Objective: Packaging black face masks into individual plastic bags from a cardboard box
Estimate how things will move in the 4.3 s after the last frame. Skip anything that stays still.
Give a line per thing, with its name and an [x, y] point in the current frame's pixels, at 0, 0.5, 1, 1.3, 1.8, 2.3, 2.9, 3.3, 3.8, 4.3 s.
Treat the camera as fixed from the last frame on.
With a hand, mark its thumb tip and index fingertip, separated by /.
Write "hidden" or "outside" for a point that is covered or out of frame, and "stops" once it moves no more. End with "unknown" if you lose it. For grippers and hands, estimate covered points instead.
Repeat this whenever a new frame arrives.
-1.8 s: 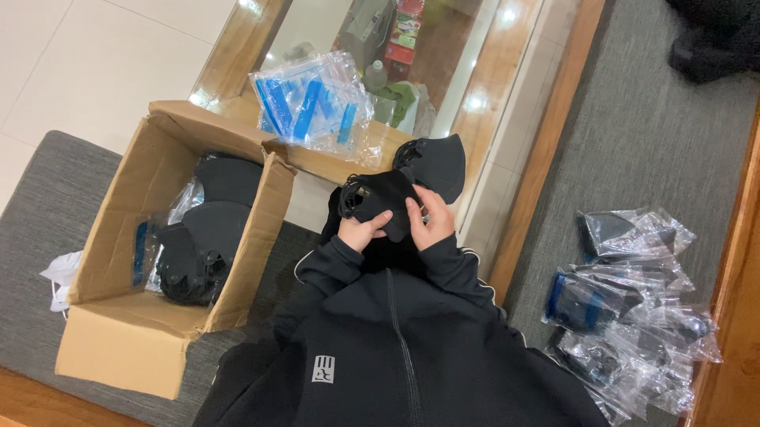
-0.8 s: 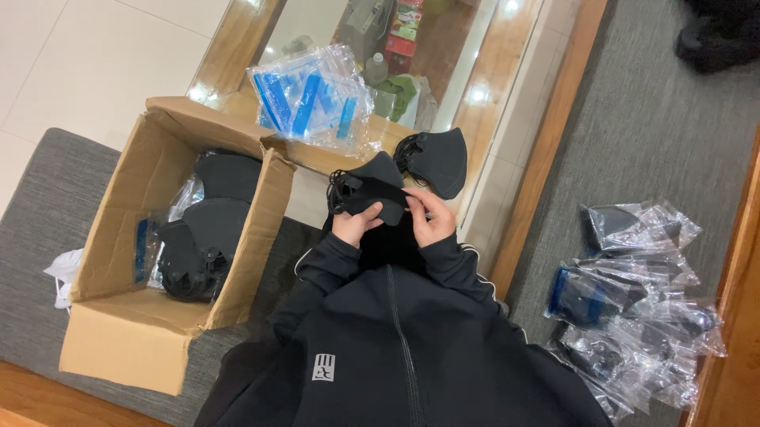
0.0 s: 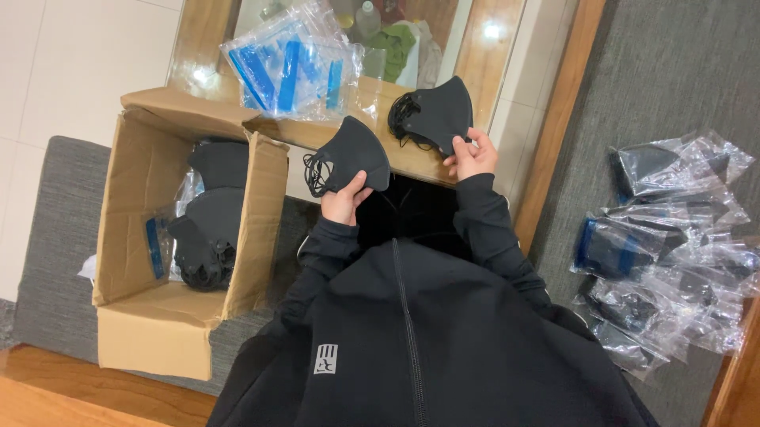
bunch of black face masks: [351, 158] [359, 161] [366, 160] [368, 162] [390, 172] [394, 180] [387, 180] [371, 169] [370, 165] [346, 161]
black face mask: hidden hidden hidden hidden hidden hidden [389, 174] [374, 167] [373, 169] [409, 120]
left hand: [366, 167]/[355, 173] [373, 166]/[361, 172] [377, 162]/[369, 164] [379, 165]/[369, 163] [402, 191]/[393, 178] [405, 198]/[394, 184] [400, 193]/[389, 181] [389, 179]/[375, 172] [386, 176]/[371, 171] [360, 169]/[351, 181]
right hand: [457, 140]/[461, 133] [455, 142]/[466, 122] [452, 142]/[460, 122] [451, 139]/[458, 122] [413, 160]/[422, 131] [418, 155]/[421, 136] [411, 160]/[413, 149] [402, 173]/[401, 161] [407, 169]/[405, 161] [434, 146]/[435, 138]

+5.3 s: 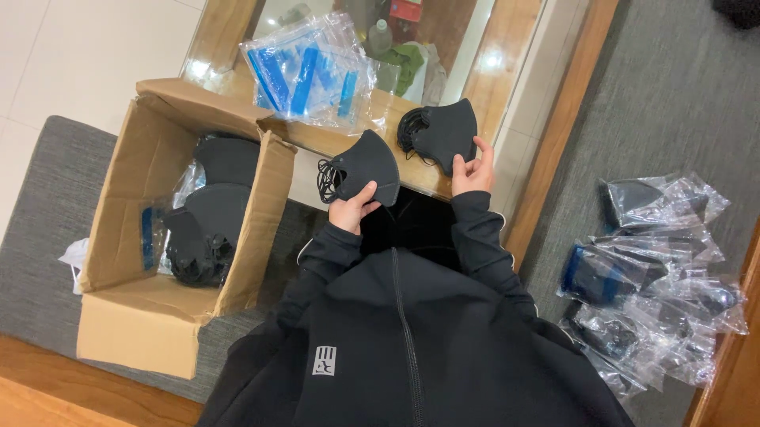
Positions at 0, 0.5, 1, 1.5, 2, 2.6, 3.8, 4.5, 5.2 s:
bunch of black face masks: [363, 168] [370, 170] [370, 168] [370, 169] [371, 169] [397, 181] [376, 177] [349, 165] [359, 167]
black face mask: hidden hidden hidden hidden hidden hidden [381, 176] [428, 130] [441, 134]
left hand: [377, 179]/[367, 185] [382, 179]/[373, 180] [384, 180]/[370, 177] [384, 180]/[373, 175] [381, 179]/[371, 175] [406, 195]/[396, 184] [392, 190]/[380, 181] [362, 173]/[347, 190] [373, 177]/[361, 182]
right hand: [460, 157]/[476, 139] [445, 259]/[442, 240] [435, 317]/[428, 328] [430, 272]/[409, 273] [422, 253]/[397, 238] [417, 174]/[431, 144] [408, 185]/[409, 177] [443, 162]/[443, 157] [455, 160]/[473, 145]

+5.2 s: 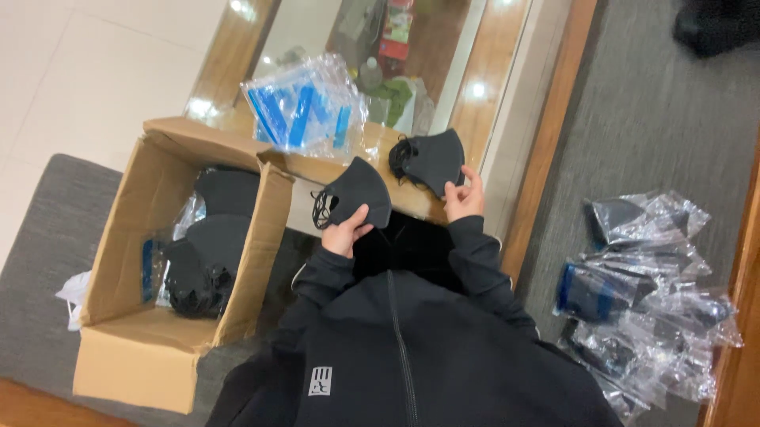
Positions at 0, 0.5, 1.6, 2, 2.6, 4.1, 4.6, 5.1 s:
bunch of black face masks: [356, 193] [361, 193] [387, 205] [391, 210] [387, 217] [334, 186] [347, 188] [359, 191]
black face mask: hidden hidden hidden hidden [390, 213] [384, 199] [434, 159] [436, 162]
left hand: [371, 202]/[359, 208] [375, 198]/[363, 207] [398, 216]/[387, 208] [399, 224]/[392, 213] [397, 227]/[390, 215] [348, 207]/[342, 206] [358, 196]/[352, 202] [373, 204]/[364, 206]
right hand: [449, 184]/[464, 170] [425, 183]/[434, 156] [404, 199]/[417, 168] [414, 194]/[419, 170] [410, 196]/[414, 188] [405, 199]/[404, 192] [448, 180]/[450, 176] [430, 182]/[444, 154]

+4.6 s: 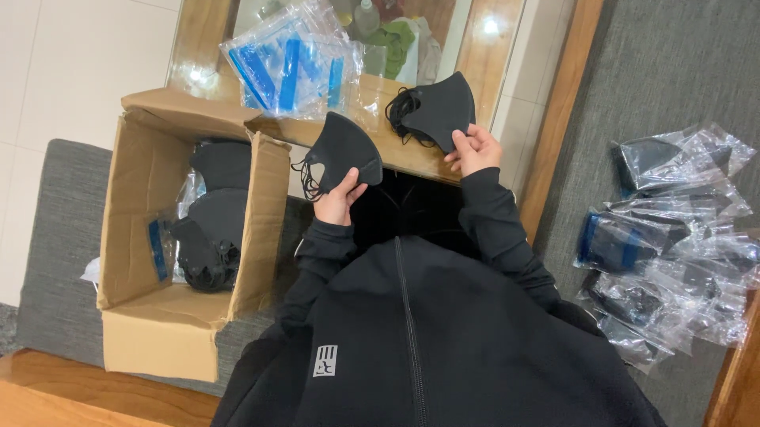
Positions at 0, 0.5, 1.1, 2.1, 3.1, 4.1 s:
bunch of black face masks: [344, 152] [359, 154] [377, 154] [399, 165] [377, 159] [370, 163]
left hand: [357, 160]/[352, 166] [375, 167]/[367, 170] [389, 163]/[378, 159] [409, 188]/[403, 178] [395, 174]/[388, 169] [378, 172]/[368, 166]
right hand: [456, 133]/[458, 128] [435, 137]/[448, 104] [426, 144]/[434, 112] [412, 155]/[418, 121] [409, 168]/[406, 157] [410, 162]/[409, 161]

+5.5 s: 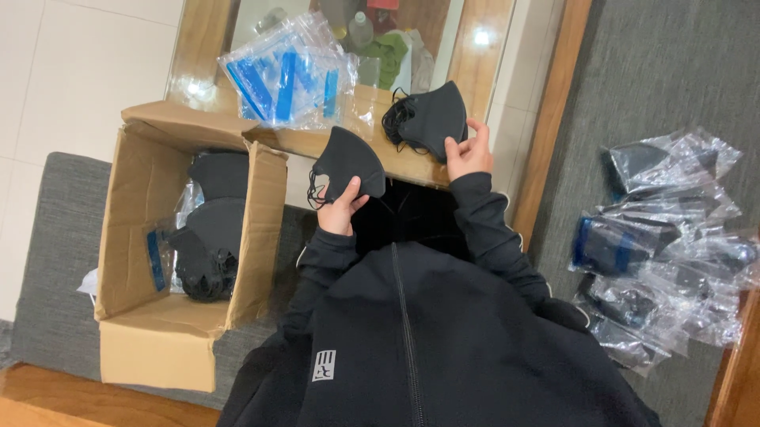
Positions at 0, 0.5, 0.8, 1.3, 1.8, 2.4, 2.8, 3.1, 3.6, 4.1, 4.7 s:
bunch of black face masks: [349, 165] [360, 164] [368, 166] [369, 169] [390, 176] [389, 191] [379, 177] [367, 173] [362, 170] [349, 167] [355, 169]
black face mask: hidden hidden hidden hidden hidden [390, 184] [381, 175] [370, 178] [367, 174] [392, 180] [434, 117]
left hand: [358, 169]/[349, 176] [371, 177]/[355, 168] [380, 175]/[364, 165] [378, 178]/[365, 172] [400, 195]/[393, 186] [399, 205]/[394, 201] [389, 190]/[383, 188] [380, 186]/[375, 182] [375, 184]/[368, 179] [358, 185]/[356, 183] [362, 183]/[357, 180]
right hand: [450, 140]/[468, 122] [426, 147]/[432, 117] [425, 147]/[431, 117] [427, 145]/[433, 115] [404, 169]/[412, 132] [408, 160]/[409, 153] [403, 175]/[401, 159] [396, 184]/[388, 171] [390, 189]/[389, 181] [406, 173]/[402, 166] [451, 138]/[461, 128]

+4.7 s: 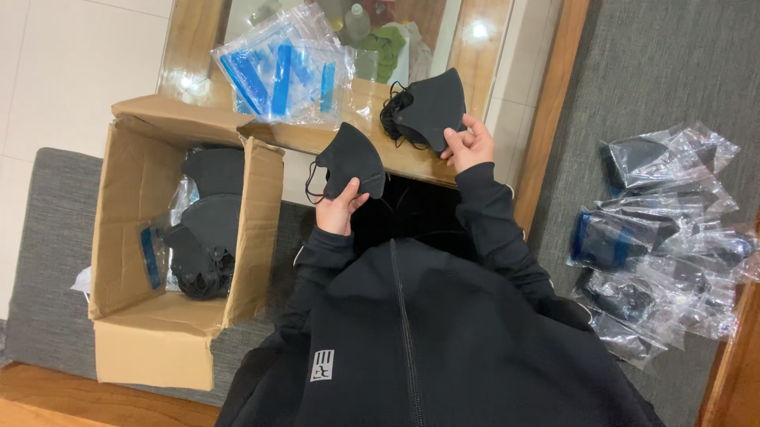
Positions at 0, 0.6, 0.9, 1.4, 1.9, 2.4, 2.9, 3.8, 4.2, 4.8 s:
bunch of black face masks: [350, 163] [356, 165] [361, 164] [371, 164] [377, 166] [372, 165] [375, 154] [428, 120] hidden hidden
stack of black face masks: [427, 114] [427, 114] [427, 114] [427, 114] [427, 114] [427, 114] [427, 114] [429, 120] [421, 123] [418, 133]
left hand: [358, 177]/[352, 173] [364, 179]/[356, 172] [369, 179]/[360, 172] [377, 183]/[378, 193] [380, 184]/[378, 197] [383, 184]/[382, 194] [382, 203]/[382, 198] [378, 201]/[380, 196] [404, 174]/[406, 165] [412, 146]/[412, 101]
right hand: [448, 131]/[458, 120] [424, 141]/[433, 111] [419, 147]/[433, 113] [426, 141]/[432, 114] [428, 138]/[434, 113] [390, 171]/[391, 167] [398, 158]/[406, 145] [448, 127]/[475, 101] [435, 131]/[462, 103] [419, 149]/[437, 122]

